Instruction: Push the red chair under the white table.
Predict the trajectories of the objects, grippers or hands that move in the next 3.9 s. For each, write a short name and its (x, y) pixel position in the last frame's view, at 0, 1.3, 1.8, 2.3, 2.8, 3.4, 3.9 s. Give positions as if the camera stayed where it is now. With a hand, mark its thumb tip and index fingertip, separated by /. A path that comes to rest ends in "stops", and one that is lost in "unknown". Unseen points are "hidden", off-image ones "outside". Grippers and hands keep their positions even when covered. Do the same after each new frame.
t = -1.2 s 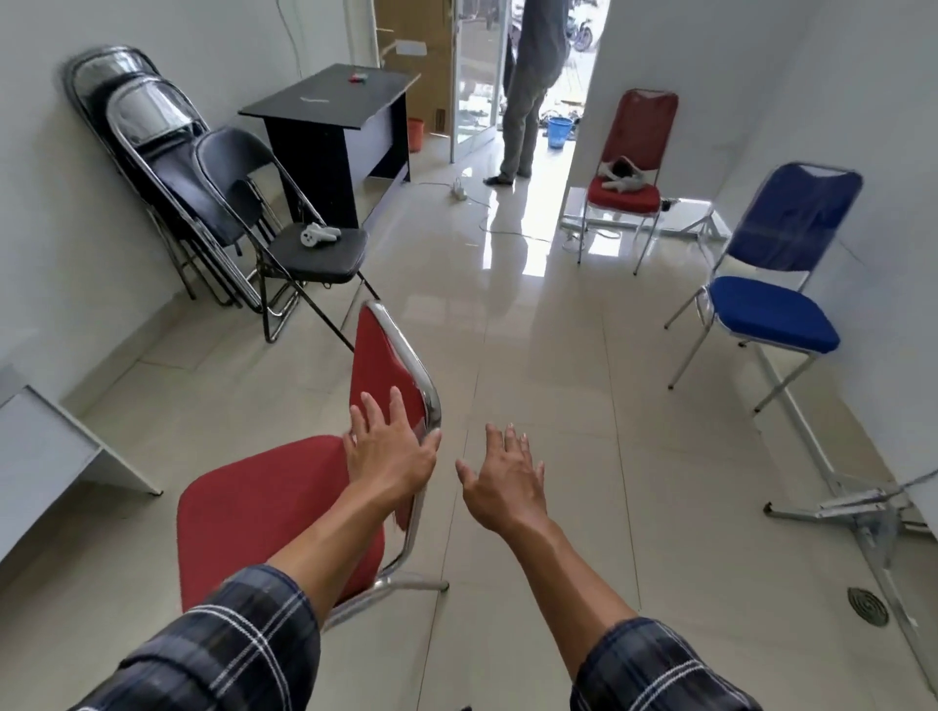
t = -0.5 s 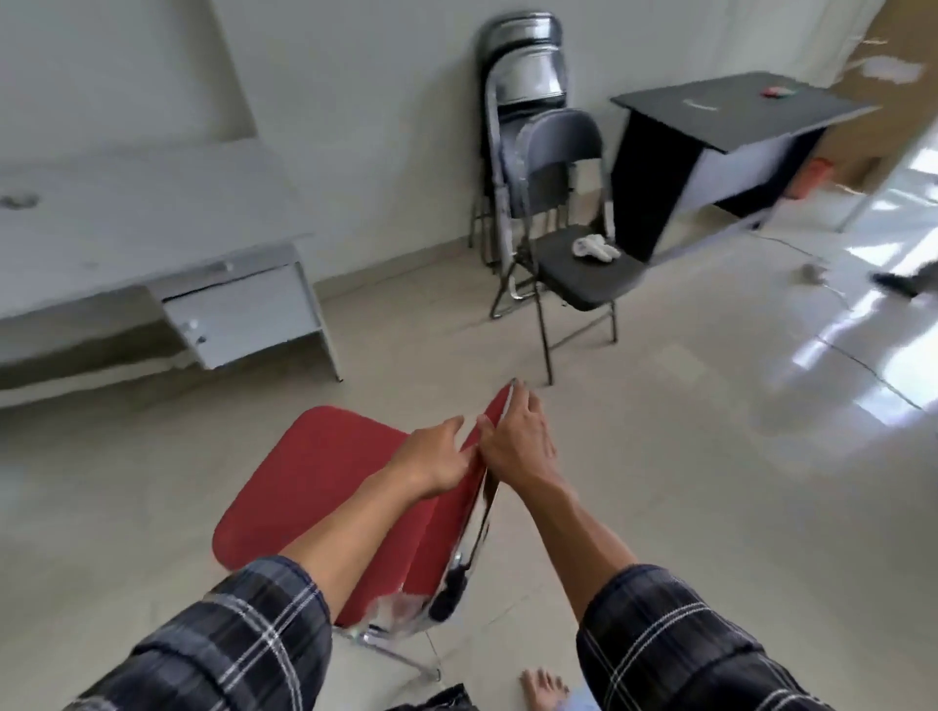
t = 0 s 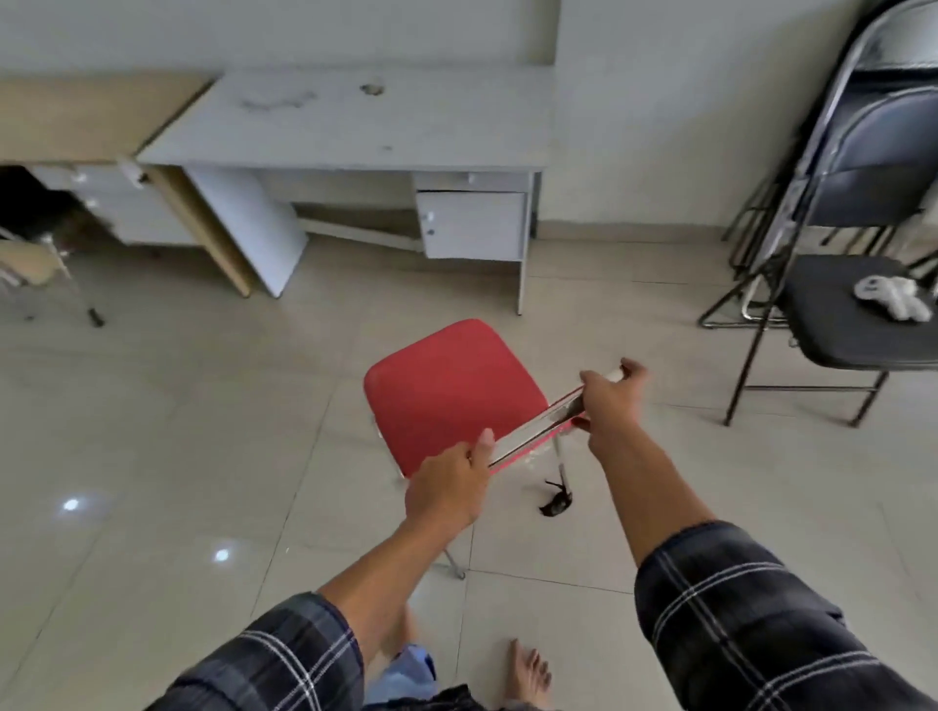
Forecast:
red padded chair with chrome frame: (466, 408) (426, 393) (391, 370) (351, 319) (321, 286) (307, 254) (311, 239)
left hand: (486, 430)/(479, 459) (323, 414)/(322, 413) (261, 377)/(263, 378) (225, 287)/(227, 292) (200, 237)/(204, 245) (166, 175)/(170, 178) (173, 141)/(173, 138)
right hand: (579, 379)/(614, 363) (473, 379)/(468, 382) (402, 344)/(407, 354) (346, 253)/(352, 264) (304, 201)/(316, 220) (258, 162)/(276, 185) (253, 141)/(265, 154)

